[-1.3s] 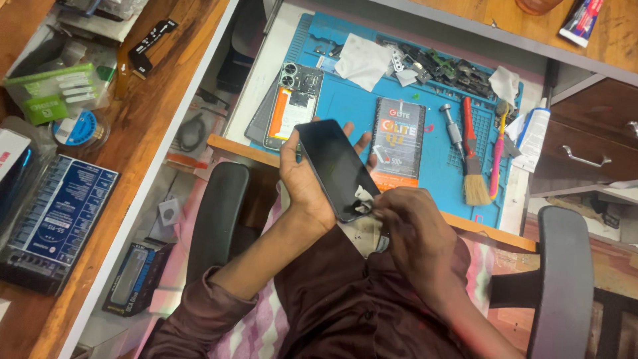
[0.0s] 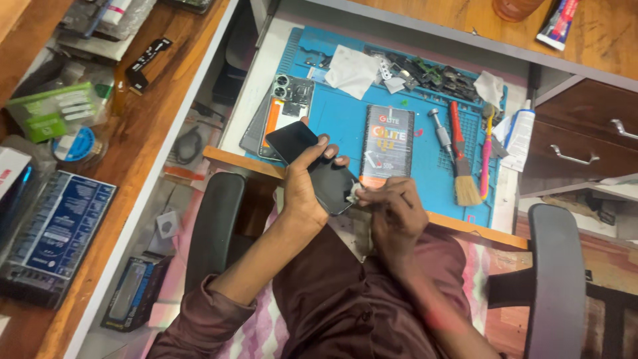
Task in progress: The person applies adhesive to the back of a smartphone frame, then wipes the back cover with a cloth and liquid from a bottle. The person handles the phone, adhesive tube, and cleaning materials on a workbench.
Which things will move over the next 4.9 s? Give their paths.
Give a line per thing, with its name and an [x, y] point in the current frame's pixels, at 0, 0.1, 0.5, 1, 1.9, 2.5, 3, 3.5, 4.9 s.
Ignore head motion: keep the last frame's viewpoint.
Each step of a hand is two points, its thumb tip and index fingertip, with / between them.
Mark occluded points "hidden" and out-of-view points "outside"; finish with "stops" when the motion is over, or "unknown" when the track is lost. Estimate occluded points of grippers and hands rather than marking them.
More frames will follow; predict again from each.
black smartphone screen: [313, 168] [314, 168] [313, 167] [317, 171] [317, 170] [311, 173] [302, 162] [301, 157] [309, 166]
small white cloth wad: [354, 193] [340, 205] [342, 198] [340, 207] [355, 193] [334, 218] [380, 179] [364, 196] [382, 163]
left hand: [323, 143]/[306, 119] [323, 143]/[306, 118] [318, 142]/[317, 137] [309, 141]/[306, 129] [315, 142]/[310, 133] [312, 142]/[298, 125] [303, 139]/[292, 97] [306, 136]/[301, 117] [320, 161]/[318, 143]
right hand: [364, 193]/[361, 196] [347, 204]/[346, 208] [348, 200]/[355, 202] [346, 207]/[352, 209] [356, 199]/[360, 200] [342, 215]/[338, 216] [389, 190]/[390, 183] [369, 214]/[371, 210] [381, 184]/[384, 194]

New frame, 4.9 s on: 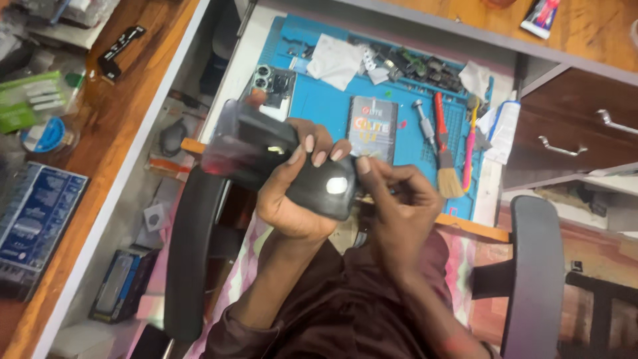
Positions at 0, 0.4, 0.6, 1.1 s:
small white cloth wad: [364, 158] [363, 158] [339, 207] [372, 184]
left hand: [292, 154]/[291, 136] [296, 155]/[301, 146] [284, 141]/[272, 106] [269, 130]/[268, 91]
right hand: [363, 179]/[366, 189] [364, 179]/[368, 190] [343, 216]/[350, 219] [380, 198]/[381, 176]

